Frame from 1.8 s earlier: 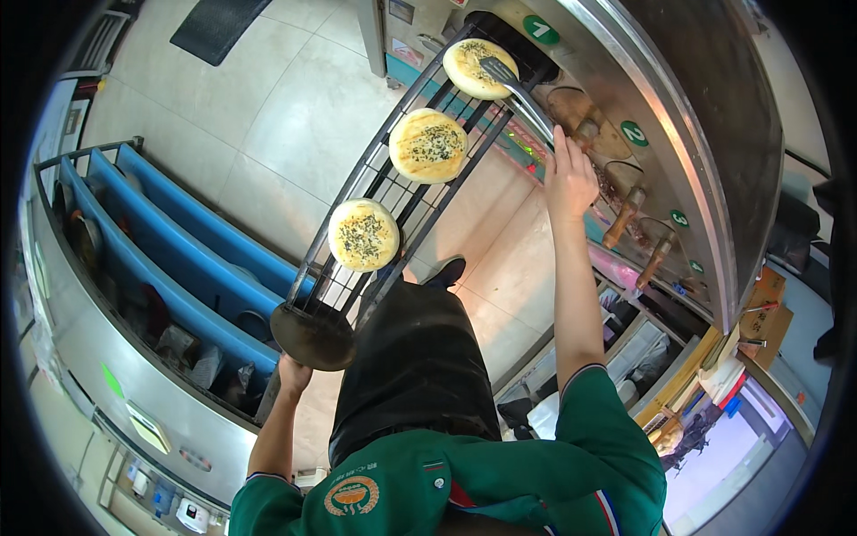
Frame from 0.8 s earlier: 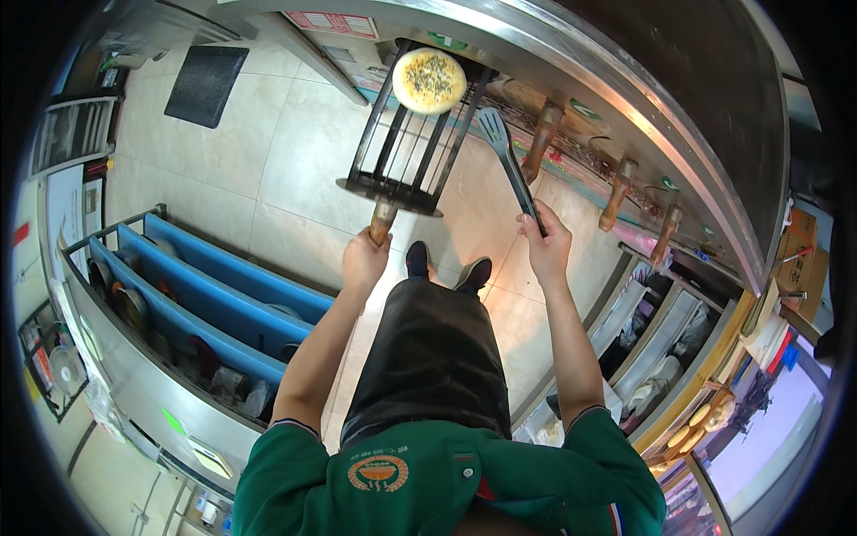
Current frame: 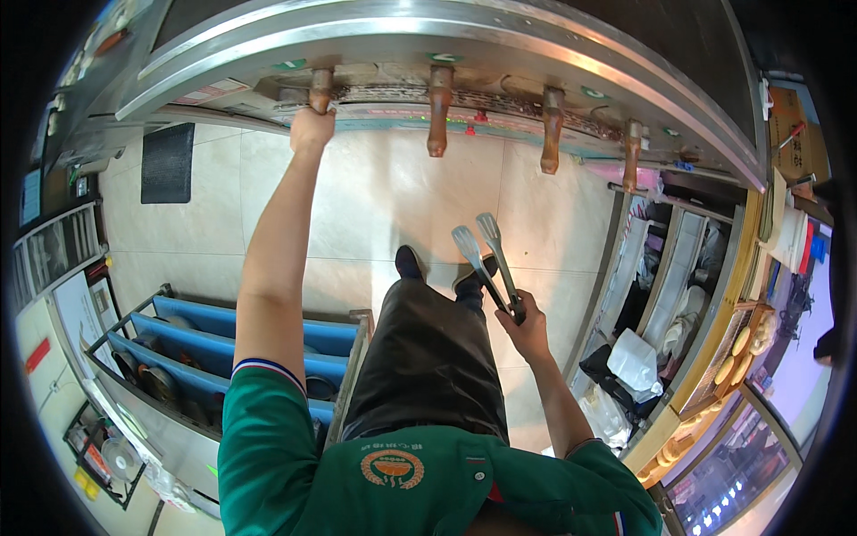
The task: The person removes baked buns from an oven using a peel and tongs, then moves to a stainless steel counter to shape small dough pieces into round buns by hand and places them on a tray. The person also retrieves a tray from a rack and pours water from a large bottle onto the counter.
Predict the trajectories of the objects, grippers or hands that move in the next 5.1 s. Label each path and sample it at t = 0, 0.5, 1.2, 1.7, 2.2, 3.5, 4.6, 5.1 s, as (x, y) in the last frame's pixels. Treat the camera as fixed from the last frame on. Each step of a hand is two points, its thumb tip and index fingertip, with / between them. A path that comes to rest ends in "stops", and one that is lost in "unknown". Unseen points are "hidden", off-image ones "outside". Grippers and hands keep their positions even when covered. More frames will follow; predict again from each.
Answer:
metal tongs: (491, 265) (530, 276) (476, 188) (526, 240) (482, 149) (587, 320) (600, 232) (573, 200)
wire oven rack with wooden handle: (320, 88) (315, 114) stops
wire oven rack with wooden handle: (439, 107) (439, 103) (427, 221) (428, 231) (424, 227) (420, 80) (433, 110) (433, 110)
wire oven rack with wooden handle: (552, 127) (552, 127) (552, 127) (552, 127) (552, 127) (552, 127) (533, 170) (507, 227)
round sesame bun: hidden hidden (446, 255) (427, 349) (427, 349) hidden hidden hidden
round sesame bun: hidden hidden (435, 51) (432, 88) (442, 108) hidden hidden hidden
round sesame bun: hidden hidden hidden hidden hidden hidden (526, 99) (571, 196)
left hand: (338, 111)/(314, 114) (442, 142)/(429, 157) (435, 352)/(427, 354) (431, 365)/(425, 370) (432, 386)/(428, 393) (418, 100)/(404, 115) (514, 275)/(506, 282) (500, 353)/(492, 357)
right hand: (496, 313)/(511, 294) (542, 317)/(548, 297) (496, 215)/(488, 212) (550, 256)/(547, 236) (510, 178)/(509, 158) (576, 352)/(585, 344) (622, 259)/(611, 250) (598, 227)/(597, 203)

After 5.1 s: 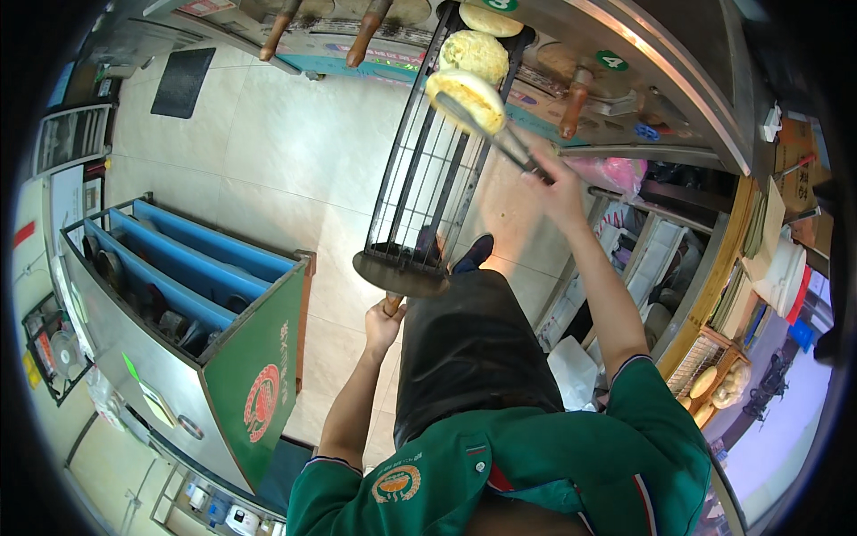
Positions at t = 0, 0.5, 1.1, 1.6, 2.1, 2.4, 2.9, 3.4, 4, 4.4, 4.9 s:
metal tongs: (498, 137) (540, 77) (533, 56) (510, 189) (496, 99) (533, 217) (481, 145) (484, 231) (502, 100) (555, 244) (565, 259)
wire oven rack with wooden handle: (435, 167) (434, 166) (440, 188) (438, 183) (428, 177) (434, 175) (429, 171) (443, 141) (446, 117) (464, 57) (449, 53)
round sesame bun: (465, 100) (400, 226) (400, 226) (400, 226) (400, 226) (400, 226) (400, 226) (448, 132) (475, 71) hidden hidden
round sesame bun: (474, 56) (422, 161) (422, 161) (422, 161) (422, 161) (422, 161) (443, 120) (470, 68) (484, 30) hidden hidden
round sesame bun: (490, 19) (482, 52) (419, 87) (419, 87) (447, 75) (461, 60) (461, 60) (487, 19) hidden hidden hidden
round sesame bun: hidden (481, 12) (489, 33) (490, 25) (490, 25) (490, 25) hidden hidden hidden hidden hidden
left hand: (404, 306)/(397, 310) (397, 308)/(390, 312) (389, 340)/(381, 348) (388, 345)/(381, 353) (383, 337)/(377, 343) (392, 329)/(381, 338) (396, 315)/(388, 325) (416, 270)/(405, 279) (431, 213)/(416, 229) (462, 110)/(444, 131) (509, 64)/(483, 47)
right hand: (525, 172)/(527, 146) (566, 116)/(569, 90) (558, 89)/(556, 63) (534, 208)/(526, 206) (546, 141)/(544, 113) (546, 245)/(542, 234) (525, 182)/(519, 155) (514, 249)/(500, 243) (556, 147)/(547, 118) (567, 285)/(580, 266) (558, 299)/(578, 288)

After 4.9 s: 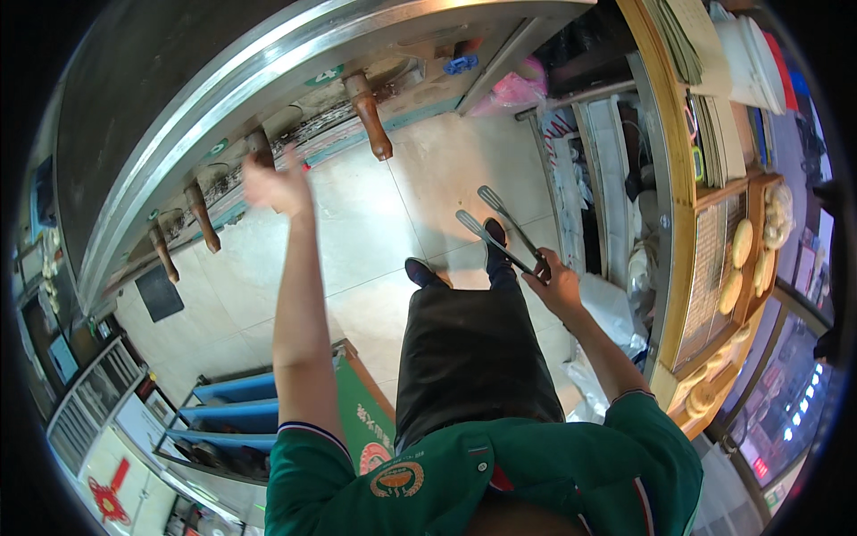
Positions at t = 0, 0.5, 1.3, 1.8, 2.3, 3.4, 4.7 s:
metal tongs: (505, 234) (534, 197) (462, 175) (476, 180) (468, 255) (451, 192) (462, 196)
wire oven rack with wooden handle: (367, 115) (367, 116) (418, 223) (424, 239) (420, 242) (423, 231) (417, 227)
round sesame bun: hidden (369, 89) (385, 292) (385, 292) (412, 290) (433, 354) (433, 354)
round sesame bun: hidden hidden (403, 145) (388, 168) stops
round sesame bun: hidden hidden (376, 103) (376, 103) (376, 103) (395, 156) (386, 153)
left hand: (304, 134)/(275, 142) (411, 176)/(412, 199) (476, 351)/(473, 355) (477, 346)/(474, 349) (475, 345)/(471, 350) (481, 380)/(478, 382) (473, 387)/(470, 380)
right hand: (523, 276)/(537, 251) (559, 229)/(550, 212) (506, 177)/(492, 149) (532, 178)/(521, 156) (504, 261)/(490, 250) (489, 193)/(477, 187) (500, 197)/(485, 197)

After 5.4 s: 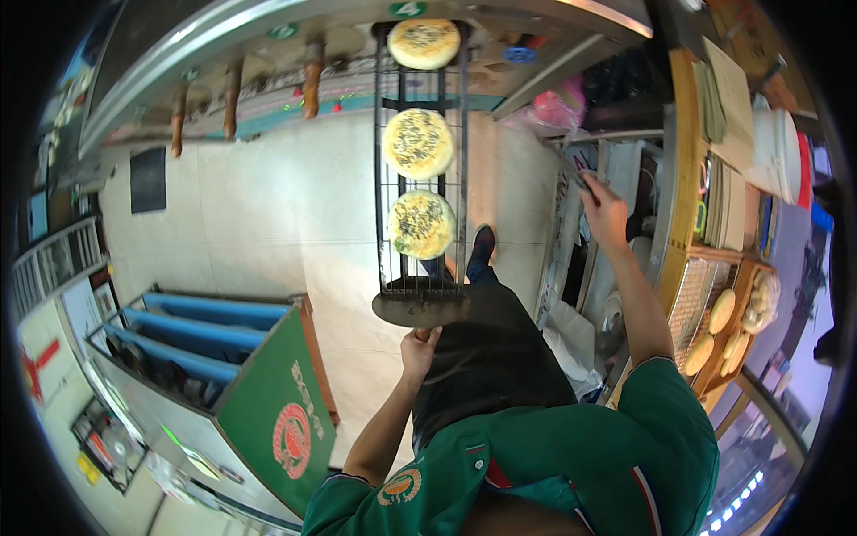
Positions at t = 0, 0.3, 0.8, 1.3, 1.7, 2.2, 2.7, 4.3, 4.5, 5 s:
metal tongs: (566, 163) (623, 174) (663, 197) (691, 299) (714, 333) hidden hidden hidden hidden hidden
wire oven rack with wooden handle: (420, 174) (459, 119) (535, 66) (503, 43) (463, 57) hidden hidden hidden hidden hidden
round sesame bun: (422, 224) (439, 119) hidden hidden hidden hidden hidden hidden hidden hidden
round sesame bun: (418, 143) (401, 58) hidden hidden hidden hidden hidden hidden hidden hidden
left hand: (437, 327)/(431, 345) (422, 236)/(412, 259) (399, 92)/(384, 104) (395, 65)/(380, 84) (357, 309)/(334, 295) (304, 360)/(308, 366) (152, 299)/(154, 297) unknown
right hand: (576, 192)/(580, 167) (607, 223)/(630, 210) (639, 230)/(661, 228) (667, 330)/(689, 330) (688, 250)/(720, 243) (195, 361)/(182, 356) (106, 290)/(105, 285) unknown

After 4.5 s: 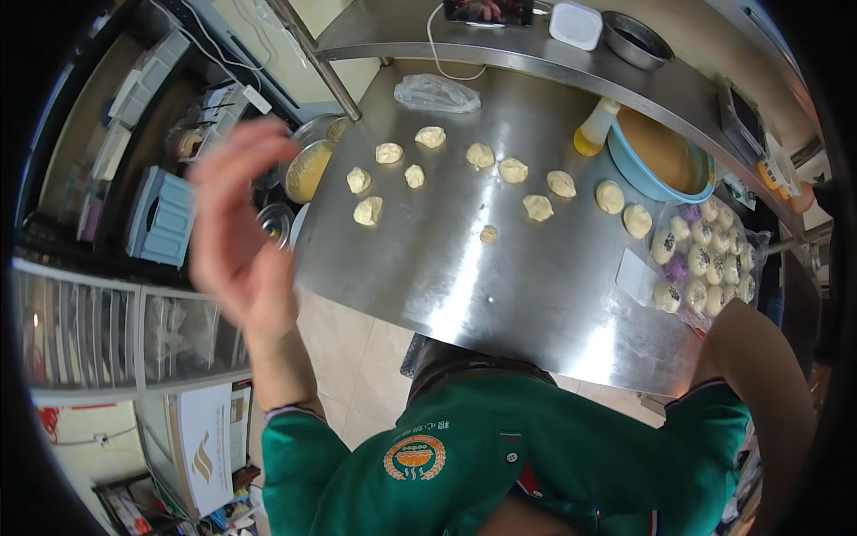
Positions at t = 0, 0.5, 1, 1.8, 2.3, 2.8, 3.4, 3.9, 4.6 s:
translucent cabinet door: (78, 332) (78, 332) (78, 332) (78, 332) (78, 332) (78, 332) (85, 338) (81, 267) (109, 230)
plastic-lined metal tray: hidden hidden hidden hidden hidden hidden (122, 349) (122, 347) (159, 354)

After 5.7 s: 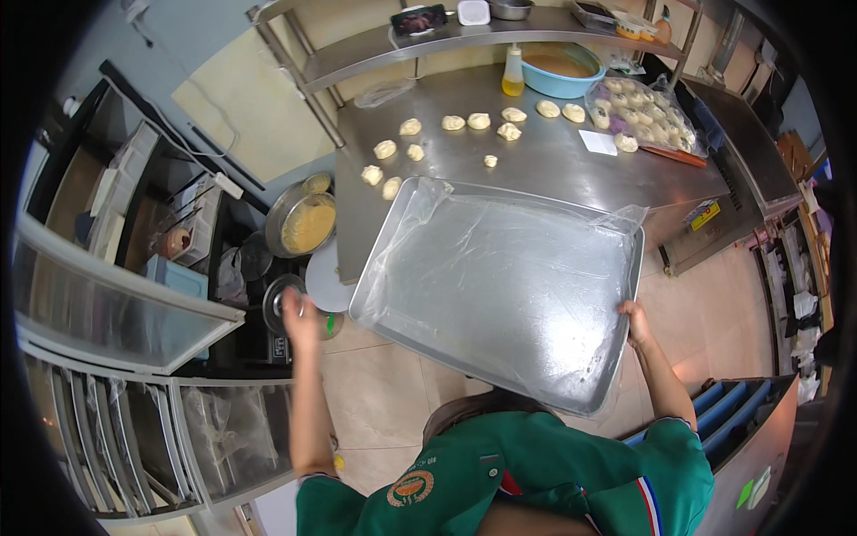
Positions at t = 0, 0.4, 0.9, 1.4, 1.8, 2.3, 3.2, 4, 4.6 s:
translucent cabinet door: (114, 306) (112, 398) (112, 398) (112, 398) (112, 398) (112, 398) hidden hidden hidden
plastic-lined metal tray: (498, 288) (534, 264) (579, 177) (625, 117) (632, 107) (572, 73) (551, 60) stops
oil squeeze bottle: (513, 72) (513, 72) (513, 72) (513, 72) (510, 83) (461, 89) (450, 66) stops
left hand: (310, 296)/(287, 287) (238, 290)/(221, 305) (433, 220)/(439, 212) (544, 139)/(546, 143) (517, 78)/(503, 73) (463, 86)/(445, 90) (281, 22)/(274, 18) outside unknown
right hand: (619, 307)/(612, 296) (644, 279)/(637, 272) (705, 204)/(689, 207) (674, 226)/(674, 224) (684, 186)/(683, 187) (623, 106)/(620, 106) (482, 177)/(489, 174) (432, 62)/(442, 38) (424, 53)/(429, 27)

